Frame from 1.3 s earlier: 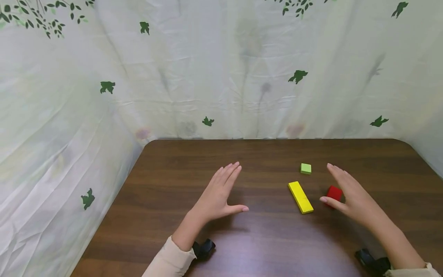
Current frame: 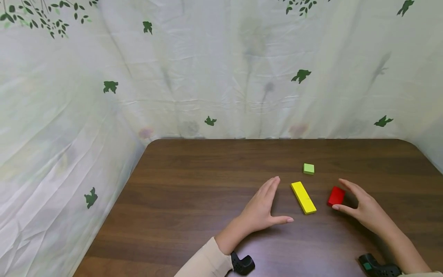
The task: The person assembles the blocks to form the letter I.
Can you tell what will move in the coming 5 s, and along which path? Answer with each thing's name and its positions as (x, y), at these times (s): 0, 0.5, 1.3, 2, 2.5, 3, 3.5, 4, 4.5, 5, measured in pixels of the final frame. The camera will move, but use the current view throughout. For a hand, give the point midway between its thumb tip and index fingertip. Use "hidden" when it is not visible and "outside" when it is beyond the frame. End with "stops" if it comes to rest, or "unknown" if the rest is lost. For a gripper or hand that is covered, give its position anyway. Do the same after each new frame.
long yellow block: (304, 198) (304, 198) (304, 198) (305, 198) (305, 197) (297, 199) (288, 202) (280, 203) (275, 204) (273, 204)
left hand: (279, 198) (292, 200) (295, 198) (296, 197) (295, 197) (288, 198) (280, 200) (271, 201) (266, 201) (264, 203)

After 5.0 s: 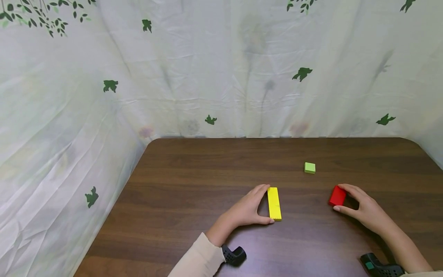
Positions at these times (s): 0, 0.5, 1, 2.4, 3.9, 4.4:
red rectangular block: (338, 196) (338, 196) (338, 197) (313, 205) (288, 230) (284, 236)
right hand: (330, 196) (330, 196) (332, 197) (306, 206) (280, 231) (276, 237)

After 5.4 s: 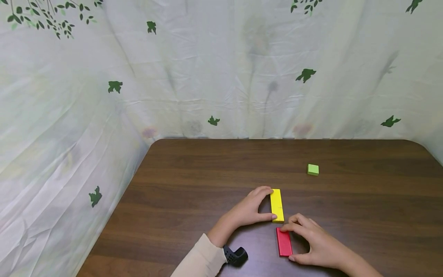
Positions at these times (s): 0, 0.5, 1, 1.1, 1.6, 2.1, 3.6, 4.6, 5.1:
right hand: (277, 244) (274, 240) (274, 238) (273, 238) (273, 238) (274, 238) (274, 235) (283, 203) (292, 182)

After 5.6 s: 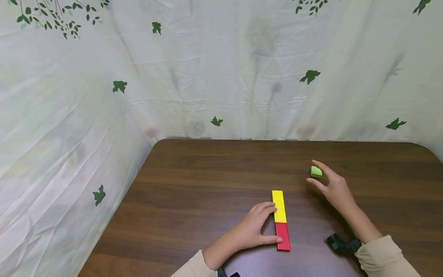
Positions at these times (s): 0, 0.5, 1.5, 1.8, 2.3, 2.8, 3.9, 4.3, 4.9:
small green square block: (316, 172) (316, 172) (315, 171) (309, 171) (301, 171) (293, 174) (279, 178) (276, 180) hidden
right hand: (304, 171) (309, 169) (308, 170) (303, 170) (294, 171) (286, 174) (272, 178) (270, 180) unknown

